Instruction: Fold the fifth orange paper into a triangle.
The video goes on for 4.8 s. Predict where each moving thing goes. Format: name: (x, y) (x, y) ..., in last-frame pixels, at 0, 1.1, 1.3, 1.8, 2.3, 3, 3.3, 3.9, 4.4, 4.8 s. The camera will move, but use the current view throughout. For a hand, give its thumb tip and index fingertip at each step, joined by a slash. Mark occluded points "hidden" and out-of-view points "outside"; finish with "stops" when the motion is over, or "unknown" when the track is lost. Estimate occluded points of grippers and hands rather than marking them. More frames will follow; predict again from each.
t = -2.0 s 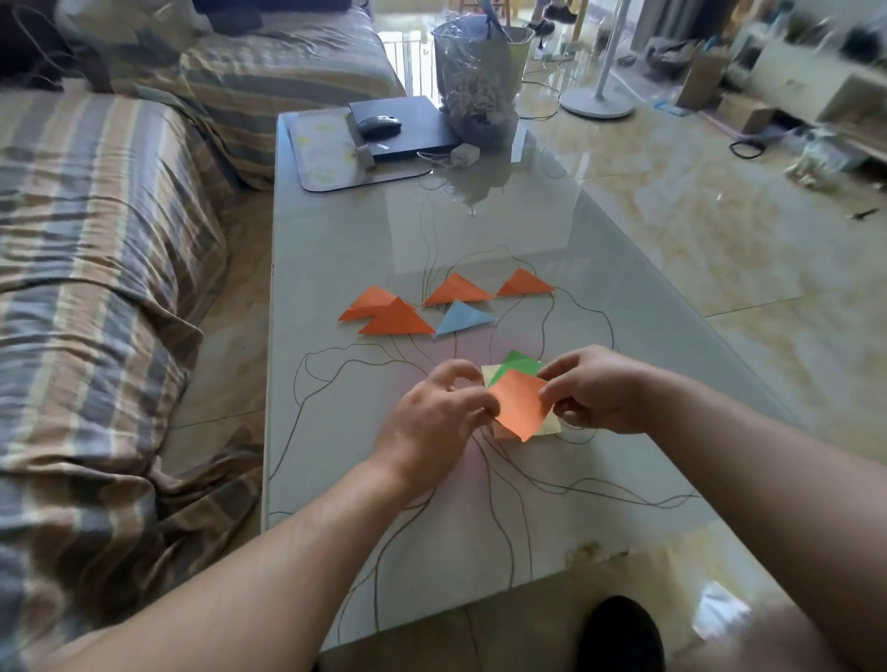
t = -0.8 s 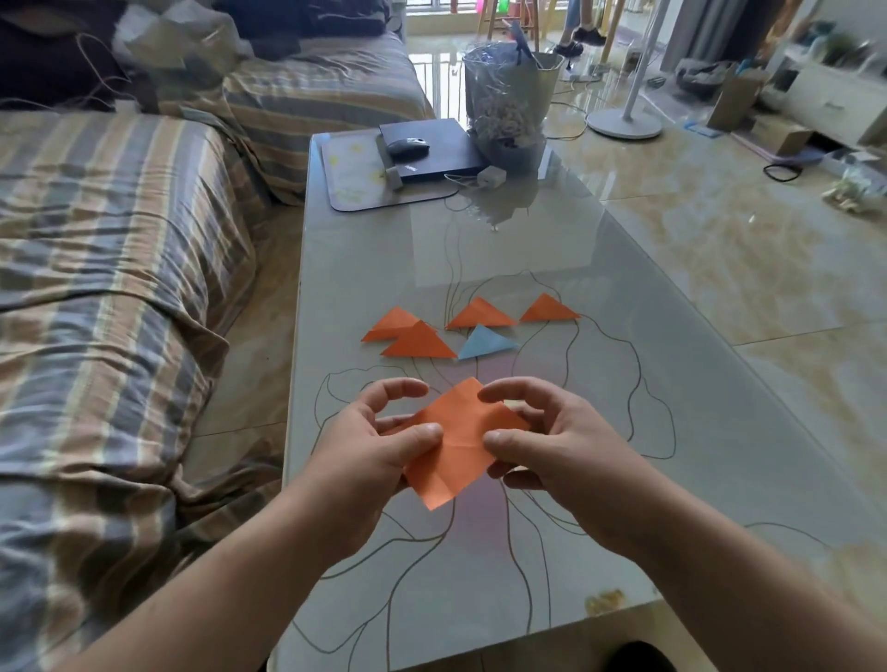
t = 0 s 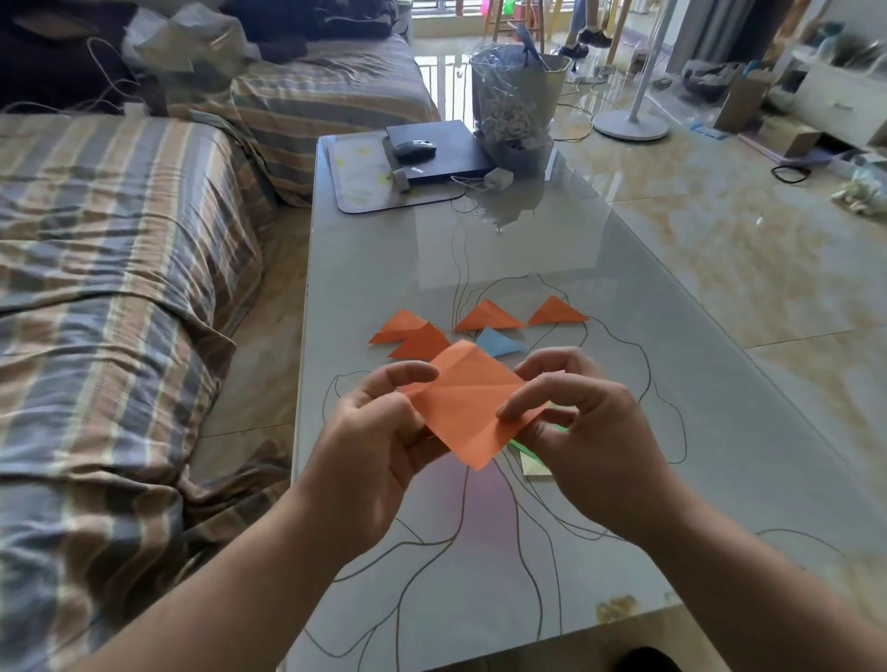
orange square paper: (470, 402) (446, 466) (453, 466) (454, 489) (451, 456) (476, 478) (479, 478) (471, 467) (478, 460) (481, 452)
left hand: (433, 417)/(438, 376) (445, 416)/(448, 406) (454, 437)/(450, 411) (448, 444)/(449, 410) (452, 429)/(453, 404) (460, 443)/(467, 428) (462, 441)/(469, 427) (461, 433)/(461, 428) (468, 435)/(469, 428) (467, 437)/(471, 424)
right hand: (498, 423)/(495, 415) (488, 504)/(481, 495) (478, 481)/(490, 473) (489, 568)/(447, 496) (491, 480)/(486, 470) (479, 454)/(511, 447) (482, 455)/(507, 444) (498, 428)/(504, 424) (526, 432)/(532, 402) (536, 428)/(535, 378)

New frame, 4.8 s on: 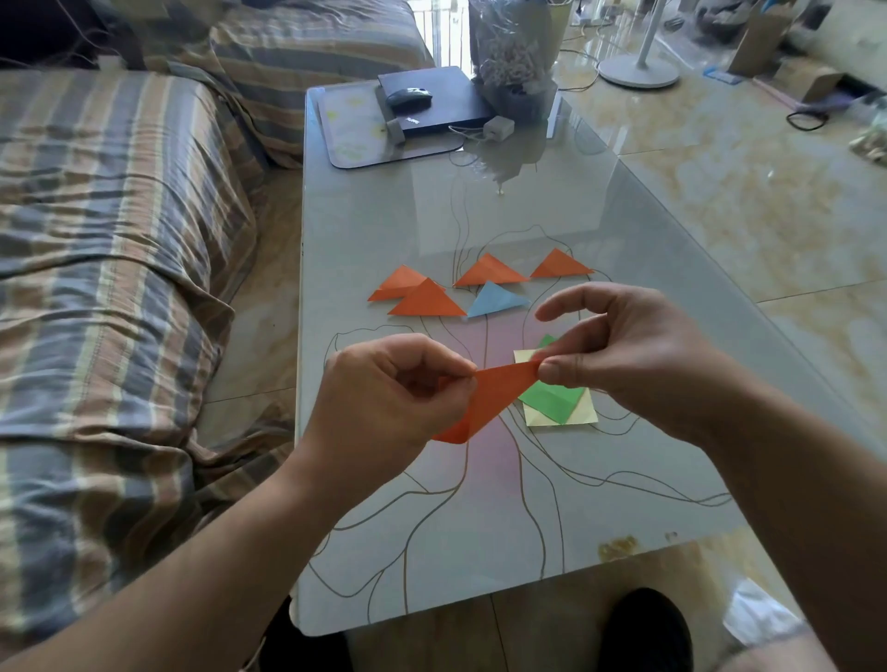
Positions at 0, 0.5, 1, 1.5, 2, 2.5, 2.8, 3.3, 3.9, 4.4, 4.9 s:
orange square paper: (484, 398) (483, 384) (473, 379) (469, 372) (470, 398) (470, 401) (469, 403) (462, 399) (456, 395) (441, 383) (442, 382)
left hand: (469, 383)/(473, 368) (456, 359)/(454, 346) (444, 352)/(443, 341) (442, 350)/(436, 340) (469, 368)/(461, 348) (465, 372)/(467, 357) (476, 371)/(481, 369) (469, 360)/(476, 364) (455, 348)/(455, 352) (438, 335)/(434, 341) (441, 338)/(435, 339)
right hand: (540, 373)/(539, 323) (485, 356)/(476, 360) (482, 357)/(478, 363) (490, 355)/(493, 365) (481, 374)/(486, 384) (480, 369)/(477, 381) (482, 374)/(481, 387) (473, 371)/(476, 387) (473, 371)/(473, 389) (479, 375)/(479, 390) (489, 360)/(490, 390)

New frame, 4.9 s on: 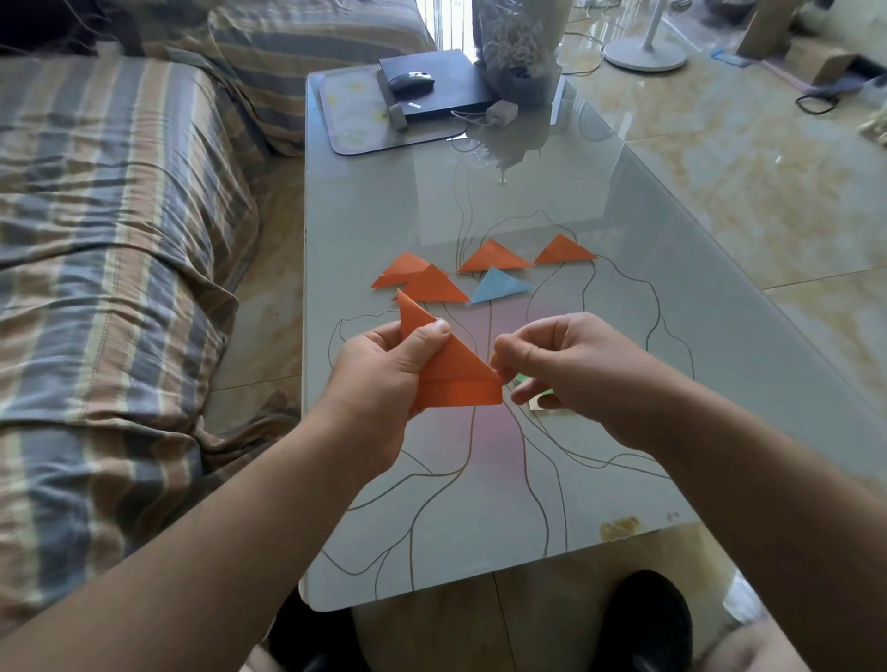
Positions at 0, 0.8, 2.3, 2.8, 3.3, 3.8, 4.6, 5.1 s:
orange square paper: (446, 364) (466, 366) (464, 375) (465, 358) (457, 333) (463, 347) (476, 395) (471, 362)
left hand: (446, 321)/(440, 322) (437, 307)/(465, 336) (460, 344)/(465, 350) (451, 334)/(447, 335) (438, 318)/(434, 317) (433, 331)/(429, 326) (465, 324)/(467, 311) (452, 347)/(456, 351)
right hand: (493, 342)/(494, 372) (491, 362)/(495, 354) (495, 358)/(496, 362) (499, 347)/(499, 353) (512, 325)/(511, 328) (530, 334)/(543, 341) (481, 373)/(471, 326) (492, 356)/(492, 332)

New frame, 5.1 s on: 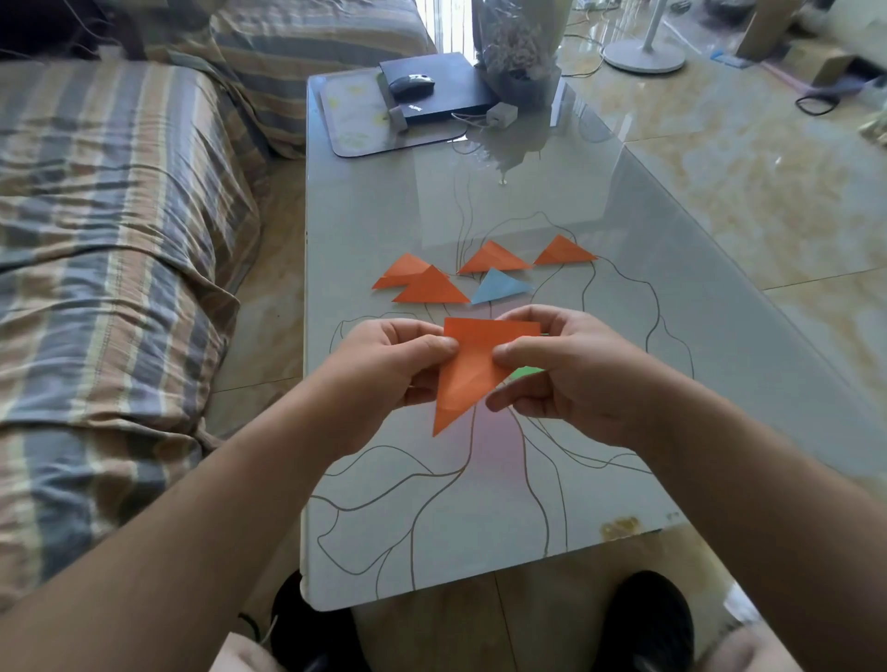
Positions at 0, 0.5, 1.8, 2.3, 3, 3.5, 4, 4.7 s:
orange square paper: (471, 362) (469, 338) (484, 328) (480, 322) (481, 278) (479, 279) (475, 286) (461, 299)
left hand: (452, 348)/(457, 351) (453, 343)/(445, 338) (484, 356)/(475, 311) (443, 336)/(454, 319) (443, 354)/(460, 323) (459, 324)/(454, 318) (459, 321)/(425, 304) (478, 335)/(452, 314)
right hand: (492, 356)/(492, 332) (496, 340)/(502, 330) (502, 310)/(499, 310) (515, 315)/(503, 317) (505, 330)/(502, 317) (494, 322)/(512, 318) (499, 323)/(524, 299) (474, 338)/(474, 350)

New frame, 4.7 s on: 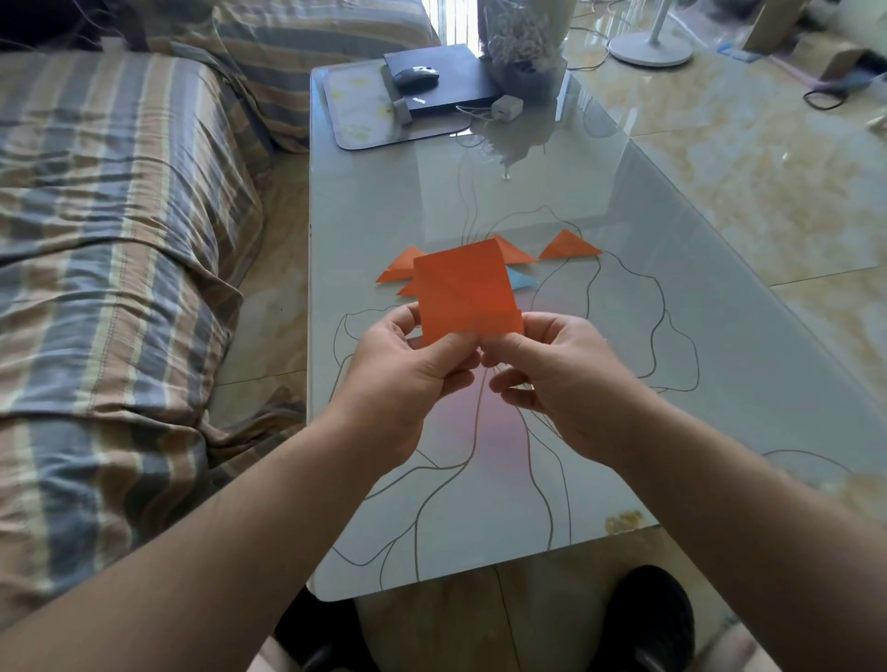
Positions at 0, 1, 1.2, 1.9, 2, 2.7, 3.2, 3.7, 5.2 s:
orange square paper: (467, 291) (463, 271) (470, 264) (473, 264) (474, 261) (476, 263) (456, 318) (505, 424) (491, 399)
left hand: (484, 327)/(458, 306) (469, 311)/(466, 322) (486, 315)/(479, 323) (477, 304)/(474, 321) (475, 302)/(475, 321) (422, 291)/(434, 296) (422, 302)/(412, 283) (502, 386)/(489, 311) (479, 338)/(490, 326)
right hand: (480, 330)/(479, 343) (501, 317)/(507, 331) (498, 315)/(502, 329) (495, 314)/(501, 334) (495, 312)/(501, 331) (496, 324)/(501, 337) (541, 341)/(525, 320) (489, 365)/(489, 349) (499, 328)/(498, 338)

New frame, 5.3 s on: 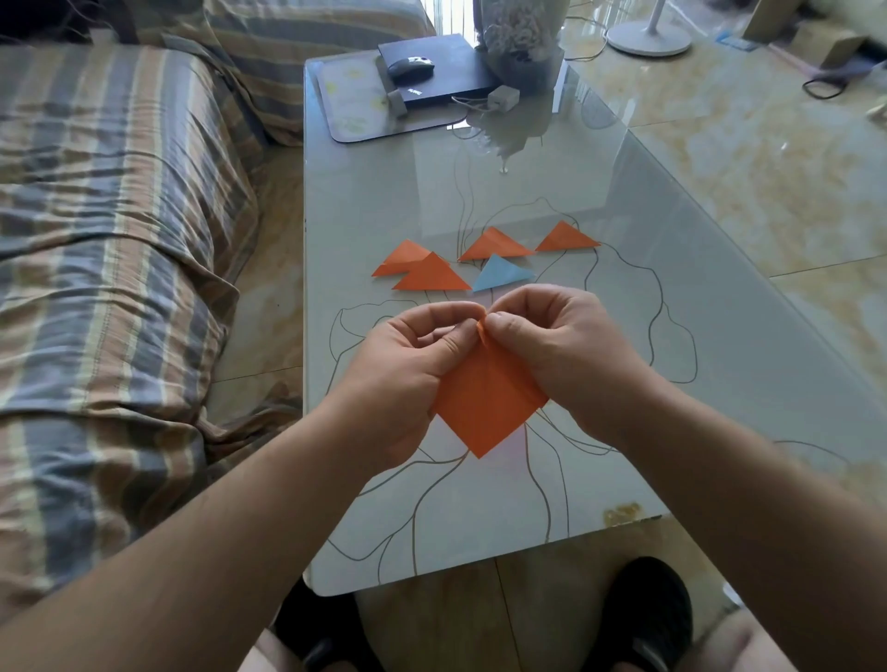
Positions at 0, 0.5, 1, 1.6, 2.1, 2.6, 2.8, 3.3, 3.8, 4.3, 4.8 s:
orange square paper: (484, 392) (490, 389) (496, 390) (517, 392) (523, 383) (525, 379) (526, 381) (524, 378) (521, 380) (522, 377) (513, 389)
left hand: (472, 328)/(481, 316) (482, 340)/(482, 314) (481, 338)/(481, 316) (488, 348)/(484, 321) (484, 344)/(479, 321) (477, 337)/(480, 327) (482, 347)/(477, 320) (474, 339)/(484, 334) (481, 339)/(478, 325) (467, 333)/(472, 323) (474, 333)/(471, 326)
right hand: (489, 318)/(487, 330) (486, 319)/(492, 323) (486, 326)/(489, 326) (497, 327)/(488, 330) (495, 335)/(501, 331) (481, 341)/(490, 340) (484, 330)/(492, 334) (489, 322)/(497, 333) (491, 325)/(496, 334) (498, 330)/(503, 313) (491, 338)/(499, 322)

